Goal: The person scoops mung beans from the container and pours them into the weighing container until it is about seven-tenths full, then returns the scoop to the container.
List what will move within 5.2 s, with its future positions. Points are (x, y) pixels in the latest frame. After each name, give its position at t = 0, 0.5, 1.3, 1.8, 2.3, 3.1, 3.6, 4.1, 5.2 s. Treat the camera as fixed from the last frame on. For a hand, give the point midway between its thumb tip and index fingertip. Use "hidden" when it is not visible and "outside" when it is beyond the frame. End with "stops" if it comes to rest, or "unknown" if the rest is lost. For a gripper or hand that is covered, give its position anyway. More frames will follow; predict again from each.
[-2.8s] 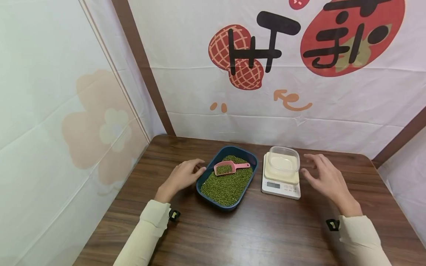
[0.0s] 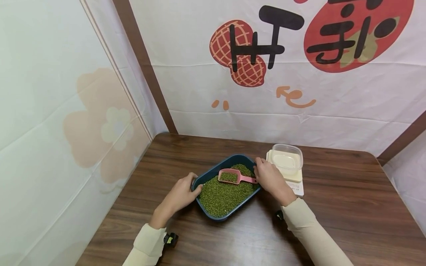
dark blue tub of mung beans: (227, 187) (228, 189) (235, 195) (239, 198) stops
pink plastic scoop: (235, 177) (235, 177) (235, 177) (235, 177) (235, 177) (251, 197) (254, 194) (260, 193) (263, 193)
left hand: (193, 182) (191, 181) (199, 176) (204, 176) (207, 177) (207, 176) (204, 178) (202, 181) (200, 186)
right hand: (247, 165) (251, 171) (261, 184) (266, 190) (267, 193) (254, 205) (257, 195) (263, 192) (264, 189)

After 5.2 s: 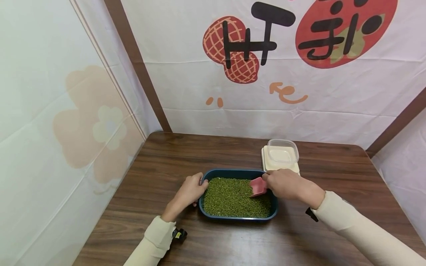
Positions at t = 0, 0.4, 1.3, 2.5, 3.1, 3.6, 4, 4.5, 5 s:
pink plastic scoop: (260, 185) (257, 186) (249, 187) (231, 190) (222, 190) (222, 190) (223, 189) (223, 188) (225, 185)
right hand: (259, 184) (255, 185) (244, 187) (226, 190) (220, 191) (219, 192) (220, 191) (222, 188) (228, 187)

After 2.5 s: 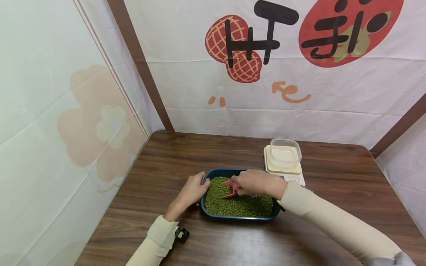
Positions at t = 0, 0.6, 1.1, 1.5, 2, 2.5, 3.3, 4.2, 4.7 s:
pink plastic scoop: (233, 189) (224, 189) (224, 189) (224, 189) (224, 187) (226, 185) (233, 183) (247, 179) (258, 175)
right hand: (228, 189) (222, 190) (221, 191) (222, 190) (224, 188) (229, 187) (237, 185) (251, 181) (262, 177)

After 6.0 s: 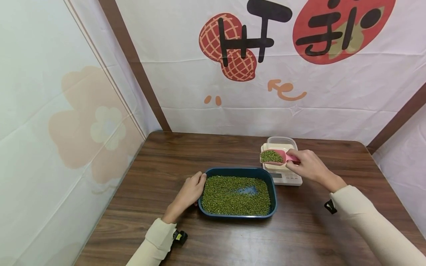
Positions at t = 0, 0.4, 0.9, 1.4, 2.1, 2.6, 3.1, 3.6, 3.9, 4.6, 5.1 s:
pink plastic scoop: (278, 157) (283, 153) (290, 149) (295, 147) stops
right hand: (279, 161) (285, 157) (292, 154) (298, 152) (297, 150) (299, 151) (298, 150) (300, 151) (302, 151) (299, 151) (298, 150)

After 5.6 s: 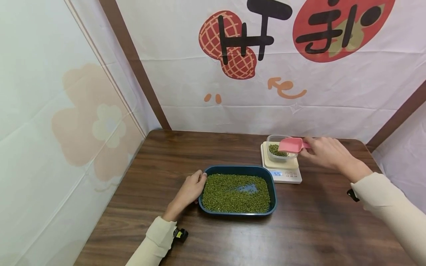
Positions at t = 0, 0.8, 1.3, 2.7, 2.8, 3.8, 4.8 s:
pink plastic scoop: (295, 145) (278, 164) (271, 179) (263, 190) (262, 190) (250, 193) (242, 195)
right hand: (295, 149) (281, 167) (272, 179) (263, 189) (262, 189) (249, 193) (238, 196)

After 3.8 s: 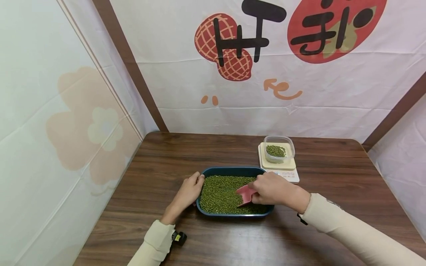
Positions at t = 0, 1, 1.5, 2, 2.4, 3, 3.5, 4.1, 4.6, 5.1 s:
pink plastic scoop: (248, 194) (239, 196) (234, 197) (230, 198) (226, 197) (221, 198) stops
right hand: (246, 194) (236, 197) (232, 199) (227, 199) (221, 196) (212, 196) (213, 199) (215, 200) (218, 198) (222, 197)

